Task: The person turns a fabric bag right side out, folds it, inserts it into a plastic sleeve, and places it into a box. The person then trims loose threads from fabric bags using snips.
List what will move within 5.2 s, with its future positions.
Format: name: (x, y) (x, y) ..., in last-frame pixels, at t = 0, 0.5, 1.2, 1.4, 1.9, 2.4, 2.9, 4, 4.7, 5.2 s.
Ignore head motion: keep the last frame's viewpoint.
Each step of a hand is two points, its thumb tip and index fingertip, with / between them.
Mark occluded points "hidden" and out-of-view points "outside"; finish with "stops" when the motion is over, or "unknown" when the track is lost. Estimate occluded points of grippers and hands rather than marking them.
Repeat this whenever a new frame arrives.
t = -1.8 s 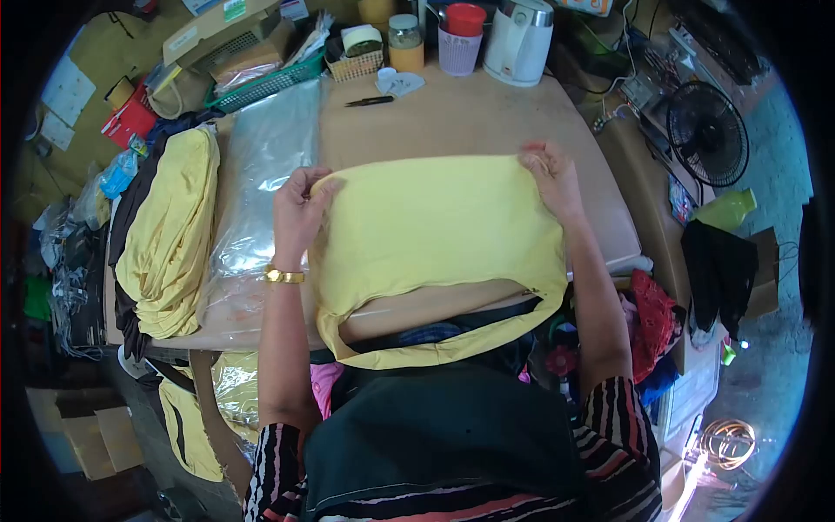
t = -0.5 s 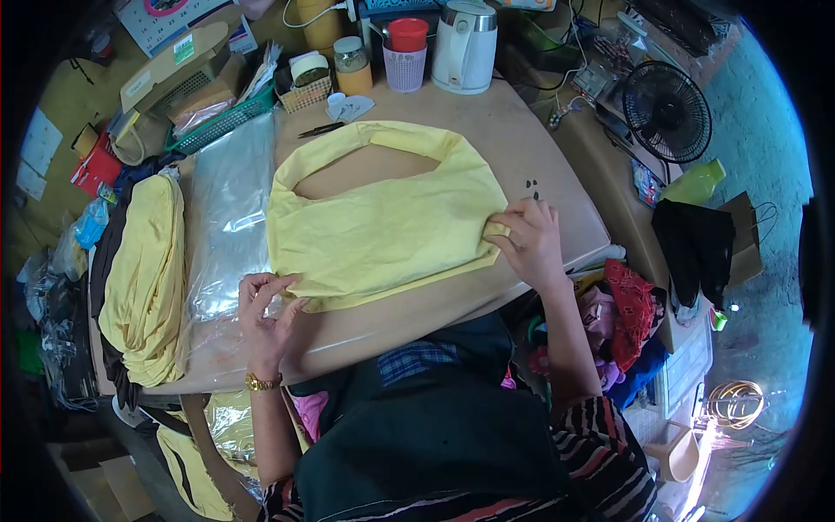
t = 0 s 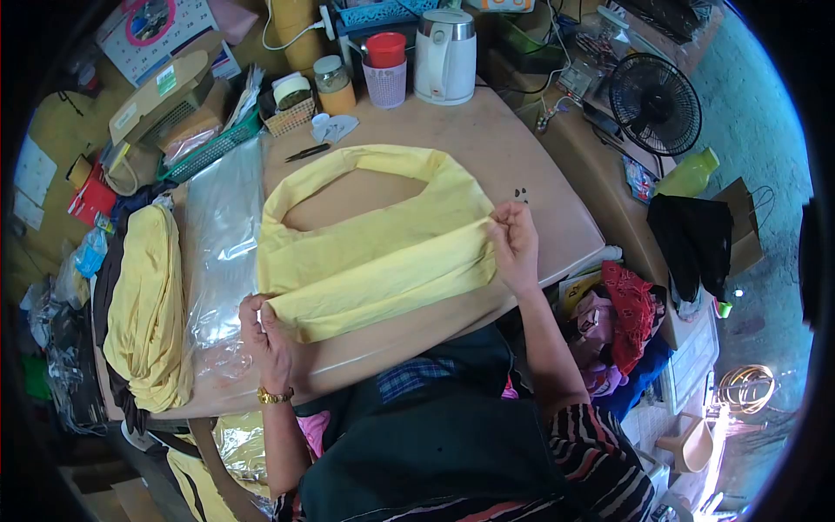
yellow fabric shoulder bag: (381, 256) (383, 257) (381, 239) (383, 244) (365, 258) (361, 262) (363, 261) (358, 280) (373, 274) (392, 268)
left hand: (269, 305)/(274, 305) (257, 303)/(265, 311) (350, 337)/(352, 338) (342, 324)/(346, 323) (334, 335)/(316, 328) (330, 318)/(312, 311) (332, 316)/(319, 314) (273, 330)/(263, 318) (260, 317)/(263, 344) (274, 303)/(279, 312)
right hand: (497, 220)/(499, 221) (492, 219)/(488, 226) (318, 274)/(325, 273) (302, 269)/(313, 270) (315, 238)/(335, 249) (304, 242)/(324, 251) (301, 249)/(321, 258) (485, 197)/(480, 193) (466, 210)/(465, 221) (467, 218)/(477, 223)

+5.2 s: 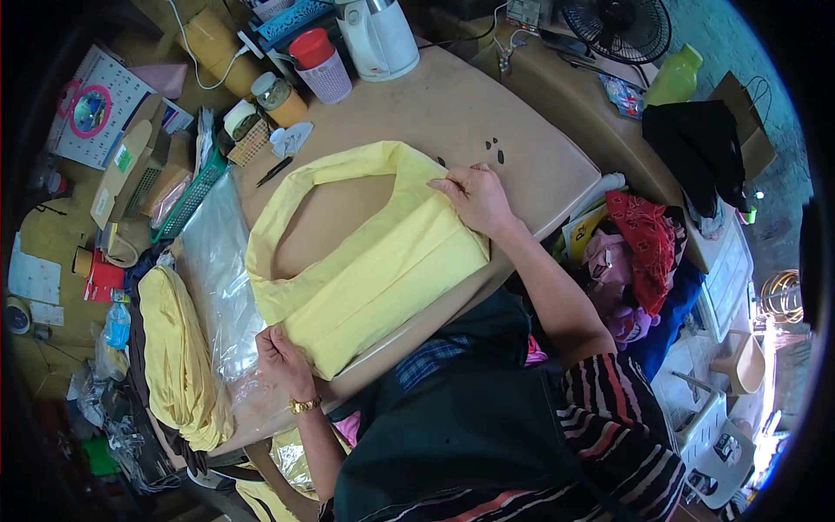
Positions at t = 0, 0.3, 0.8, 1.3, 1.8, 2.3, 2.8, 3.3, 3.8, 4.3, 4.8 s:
yellow fabric shoulder bag: (368, 264) (370, 265) (363, 258) (359, 275) (359, 266) (368, 265) (360, 267) (340, 277) (340, 277) (344, 279) (350, 264)
left hand: (271, 327)/(281, 333) (267, 338)/(260, 334) (306, 351)/(283, 347) (317, 322)/(279, 285) (313, 347)/(311, 345) (315, 349)/(312, 346) (314, 343)/(315, 345) (364, 335)/(330, 287) (356, 325)/(328, 285) (317, 357)/(317, 351) (365, 305)/(333, 273)
right hand: (433, 189)/(448, 191) (500, 191)/(516, 201) (472, 240)/(483, 233) (441, 227)/(414, 179) (478, 236)/(473, 239) (488, 255)/(483, 253) (402, 249)/(402, 213) (400, 263)/(394, 215) (400, 263)/(393, 215) (402, 282)/(386, 224) unknown

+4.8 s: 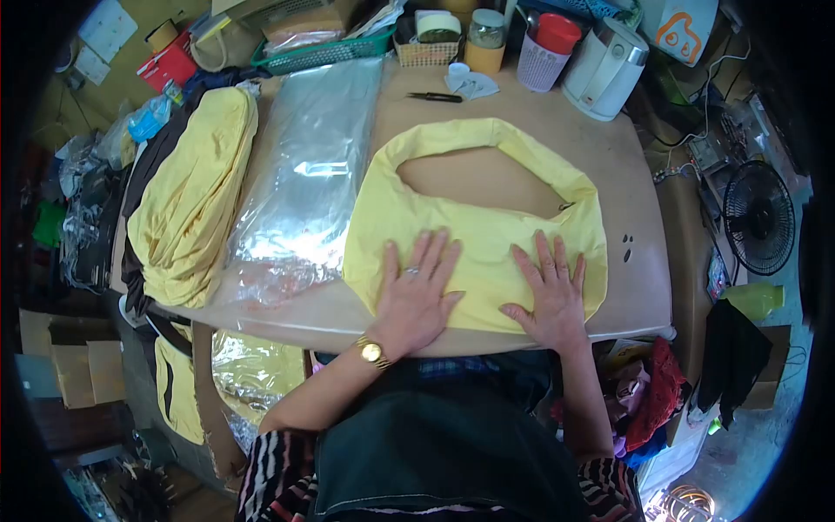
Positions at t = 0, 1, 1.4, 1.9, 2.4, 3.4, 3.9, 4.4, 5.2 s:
yellow fabric shoulder bag: (478, 251) (482, 265) (482, 265) (482, 265) (482, 265) (482, 265) (482, 265) (482, 265) (497, 271)
left hand: (459, 295)/(454, 244) (452, 290)/(426, 233) (452, 293)/(430, 237) (592, 254)/(599, 221) (517, 339)/(525, 281) (476, 311)/(475, 257) (435, 350)/(451, 318) (402, 343)/(407, 330) (417, 157)/(411, 152)

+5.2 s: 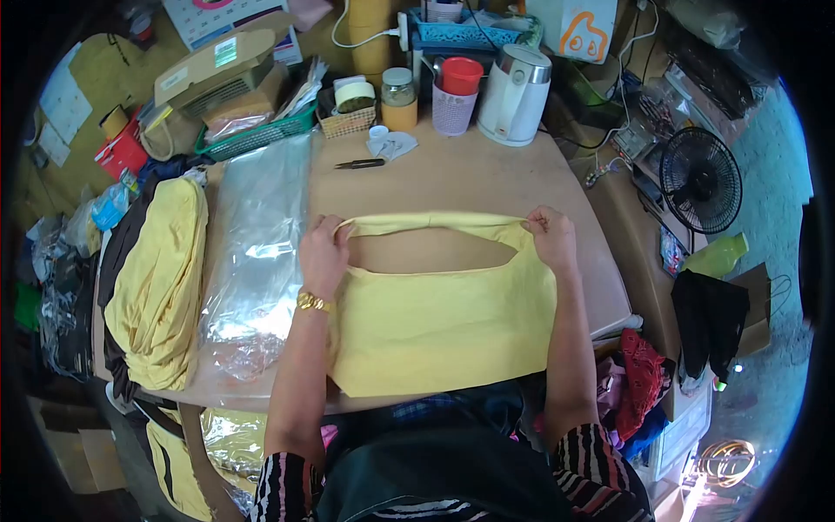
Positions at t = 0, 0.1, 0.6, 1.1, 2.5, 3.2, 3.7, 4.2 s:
yellow fabric shoulder bag: (441, 313) (437, 314) (425, 312) (425, 306) stops
clear plastic sleeve: hidden hidden hidden hidden hidden (226, 296) (240, 288) (240, 275)
left hand: (347, 226)/(342, 223) (337, 229)/(332, 229) (450, 245)/(446, 249) (412, 229)/(426, 221) (202, 357)/(180, 328) (260, 289)/(247, 260) (249, 323)/(236, 307) (222, 314)/(212, 311)
right hand: (525, 227)/(530, 222) (528, 222)/(531, 222) (460, 205)/(467, 197) (459, 199)/(466, 204) (424, 321)/(426, 270) (217, 398)/(203, 390) (264, 423)/(255, 416) (239, 354)/(225, 325)

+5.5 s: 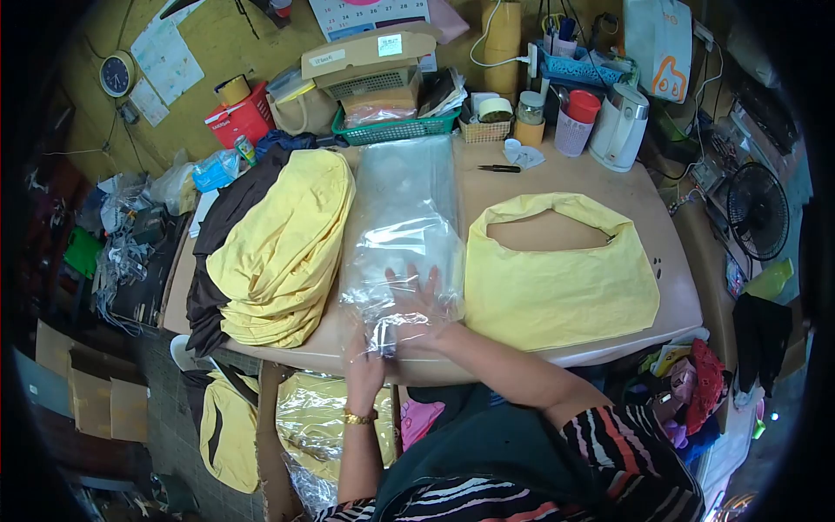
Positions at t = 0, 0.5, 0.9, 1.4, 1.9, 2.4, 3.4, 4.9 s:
clear plastic sleeve: (402, 254) (367, 346) (346, 378) (324, 412) (401, 408) (525, 361) (542, 358) (530, 361)
left hand: (377, 339)/(373, 321) (308, 436)/(326, 437) unknown
right hand: (377, 332)/(371, 294) (372, 275)/(367, 255) unknown

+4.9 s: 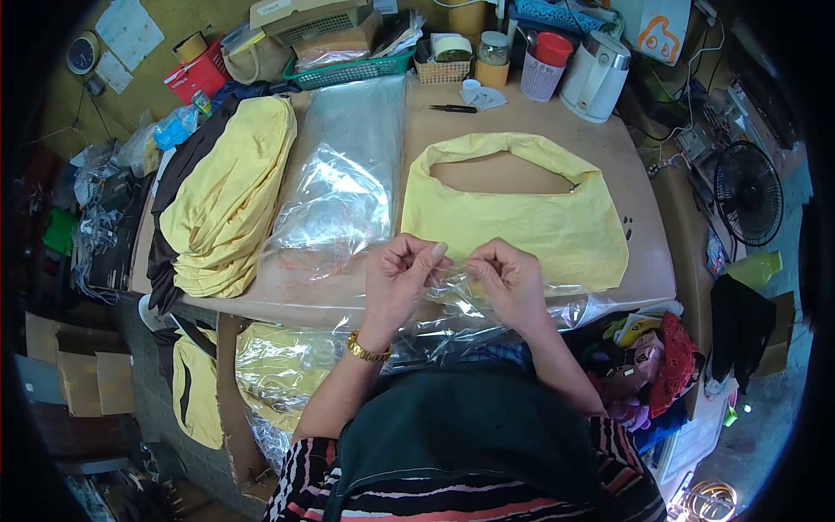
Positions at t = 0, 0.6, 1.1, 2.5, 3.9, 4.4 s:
clear plastic sleeve: (457, 317) (464, 316) (485, 334) (502, 306) (430, 297) (429, 299)
left hand: (442, 255)/(441, 244) (437, 272)/(442, 285) (389, 264)/(404, 264) (373, 304)/(370, 295) (310, 203)/(333, 199) (313, 216)/(329, 210)
right hand: (469, 260)/(474, 265) (479, 270)/(485, 273) (552, 376)/(539, 361) (662, 254)/(640, 253) (554, 306)/(541, 299) (541, 326)/(531, 325)

